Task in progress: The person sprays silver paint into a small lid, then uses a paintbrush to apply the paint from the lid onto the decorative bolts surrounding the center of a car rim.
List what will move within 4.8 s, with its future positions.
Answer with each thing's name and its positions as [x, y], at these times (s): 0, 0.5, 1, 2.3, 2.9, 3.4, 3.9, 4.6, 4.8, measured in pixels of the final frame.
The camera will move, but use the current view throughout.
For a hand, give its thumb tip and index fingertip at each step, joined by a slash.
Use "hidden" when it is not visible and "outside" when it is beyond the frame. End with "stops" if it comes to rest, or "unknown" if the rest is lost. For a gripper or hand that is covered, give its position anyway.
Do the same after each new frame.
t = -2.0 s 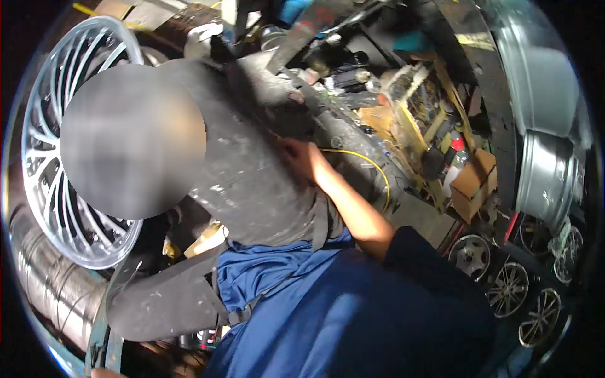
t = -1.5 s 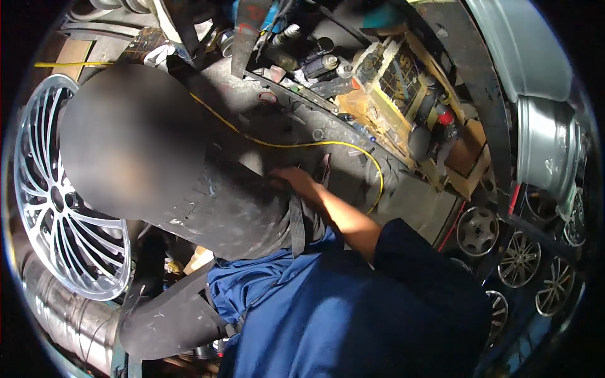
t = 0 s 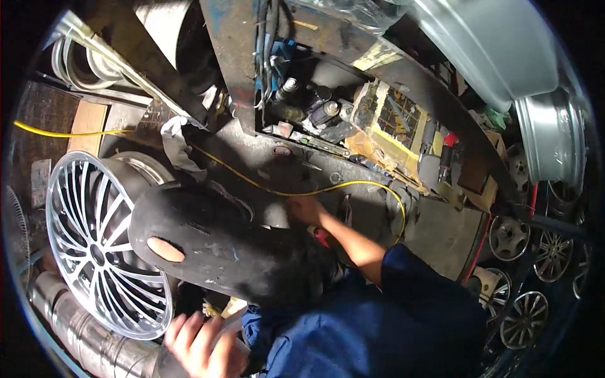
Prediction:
dark pink-rimmed cap: [282, 150] [282, 150] [264, 168] stops
left hand: [227, 345]/[220, 335] [272, 290]/[273, 270] [270, 291]/[270, 272] [270, 292]/[268, 271] [169, 325]/[155, 311] [153, 373]/[136, 362] [235, 344]/[228, 350] [272, 286]/[270, 266] [270, 285]/[269, 267]
right hand: [293, 206]/[287, 201] [286, 172]/[280, 159] [276, 179]/[269, 167] [310, 155]/[312, 142] outside outside [245, 345]/[234, 353] [292, 204]/[281, 188] [320, 183]/[312, 170]

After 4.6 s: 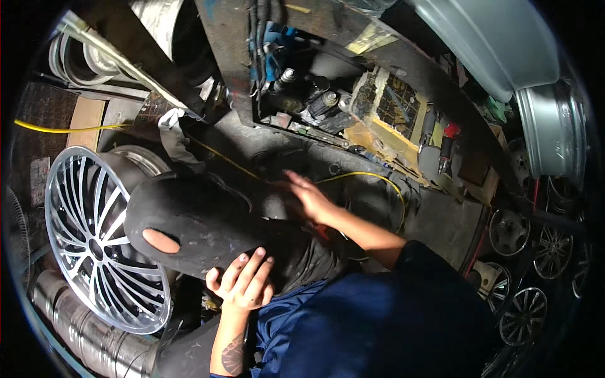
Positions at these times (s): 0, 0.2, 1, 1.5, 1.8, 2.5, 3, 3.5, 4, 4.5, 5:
blue-labelled spray paint can: [319, 85] [319, 85] [319, 85] [319, 85] [319, 85] [319, 85] [310, 96] [320, 185] [316, 166] [288, 213] [293, 220]
right hand: [291, 195]/[280, 178] [319, 174]/[312, 161] [312, 189]/[308, 179] [313, 170]/[308, 164] [305, 131]/[302, 127] [316, 99]/[342, 81] [302, 99]/[315, 87] [319, 155]/[313, 160] [312, 176]/[317, 169] [291, 220]/[286, 198] [310, 212]/[297, 199]

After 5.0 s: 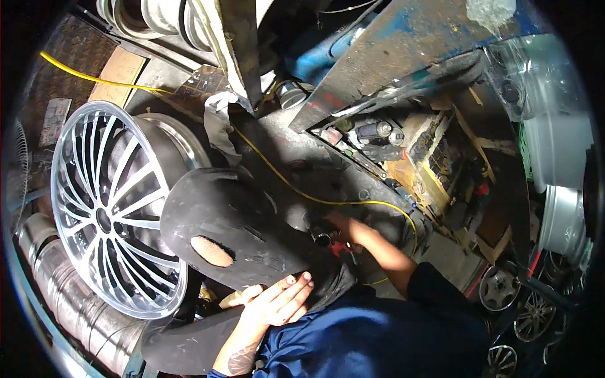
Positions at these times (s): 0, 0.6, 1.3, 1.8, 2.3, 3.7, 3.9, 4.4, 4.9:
small red lid: hidden hidden hidden hidden [322, 247] [325, 174] stops
left hand: [305, 298]/[307, 281] [305, 302]/[308, 287] [312, 291]/[325, 279] [312, 291]/[317, 281] [297, 288]/[277, 258] [292, 289]/[303, 281] [293, 290]/[304, 281] [290, 291]/[304, 281] [297, 291]/[304, 282]
right hand: [333, 232]/[323, 216] [361, 115]/[365, 114] [399, 86]/[401, 85] [378, 87]/[383, 88] [335, 256]/[331, 261] [323, 193]/[332, 169] [328, 202]/[332, 186] [343, 256]/[343, 252] [342, 251]/[347, 246]

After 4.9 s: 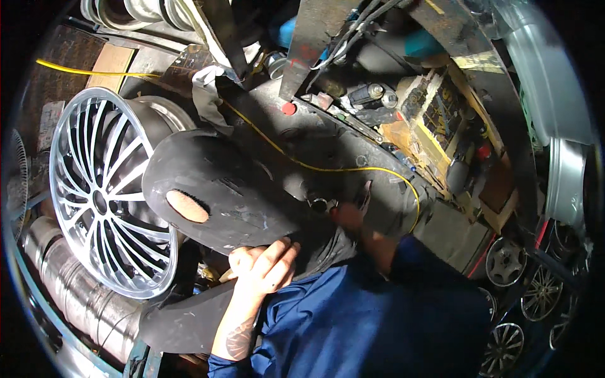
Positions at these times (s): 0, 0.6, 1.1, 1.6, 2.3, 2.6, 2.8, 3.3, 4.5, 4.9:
small red lid: [288, 109] [280, 109] [276, 110] [309, 151] stops
red air blow gun: [338, 215] [338, 215] [338, 215] [338, 215] [347, 212] [337, 181] [332, 178] [330, 174] [348, 212] [346, 222]
right hand: [342, 220]/[347, 214] [290, 115]/[297, 114] [280, 117]/[283, 106] [320, 162]/[326, 148] [340, 205]/[344, 200] [329, 170]/[332, 175] [322, 164]/[329, 169] [322, 160]/[329, 164] [339, 216]/[344, 205] [314, 157]/[312, 146]

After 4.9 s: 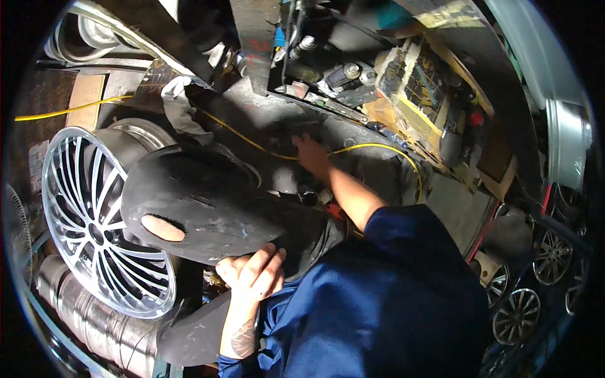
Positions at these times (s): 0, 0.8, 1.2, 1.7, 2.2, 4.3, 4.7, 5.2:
blue-labelled spray paint can: [307, 198] [307, 198] [289, 161] [305, 171] [319, 170] [305, 160] [344, 240] [368, 220]
small red lid: [288, 146] [288, 146] [288, 146] [288, 146] [288, 146] hidden [326, 184] [265, 209]
left hand: [274, 261]/[280, 251] [273, 257]/[280, 245] [277, 259]/[281, 245] [278, 259]/[283, 245] [279, 260]/[283, 245] [287, 256]/[291, 240] [305, 185]/[295, 152] [259, 147]/[298, 147]
right hand: [300, 148]/[297, 137] [316, 181]/[300, 169] [286, 179]/[290, 154] [298, 163]/[301, 164] [308, 146]/[317, 149] [301, 149]/[303, 134] [345, 177]/[336, 134] [402, 148]/[386, 105]

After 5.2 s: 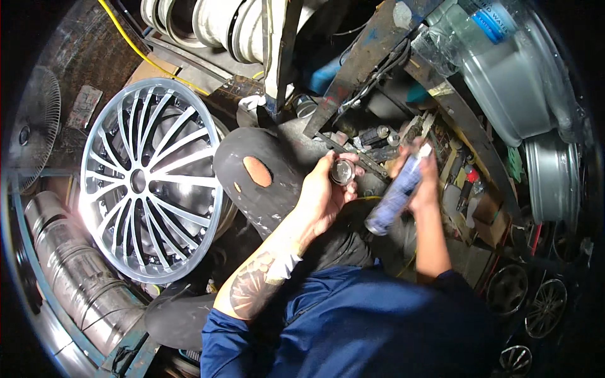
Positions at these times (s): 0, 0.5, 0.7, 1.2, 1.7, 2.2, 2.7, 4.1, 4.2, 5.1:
blue-labelled spray paint can: [398, 192] [476, 197] [401, 260] [449, 230] [451, 205] [448, 193] [372, 219] [400, 169] [411, 162] [371, 191]
small red lid: [342, 172] [351, 141] [350, 138] [348, 135] [355, 137] [357, 139] [348, 141] stops
left hand: [331, 150]/[356, 156] [338, 125]/[355, 124] [336, 124]/[351, 123] [333, 123]/[343, 120] [341, 124]/[357, 125] [342, 121]/[356, 120] [334, 123]/[352, 119] [342, 132]/[358, 133] [341, 137]/[356, 138] [340, 133]/[352, 128]
right hand: [417, 165]/[408, 144] [453, 199]/[445, 186] [403, 256]/[397, 240] [435, 253]/[412, 227] [409, 241]/[399, 207] [400, 219]/[387, 193] [381, 210]/[364, 201] [424, 151]/[407, 142] [413, 153]/[396, 145] [372, 178]/[365, 170]

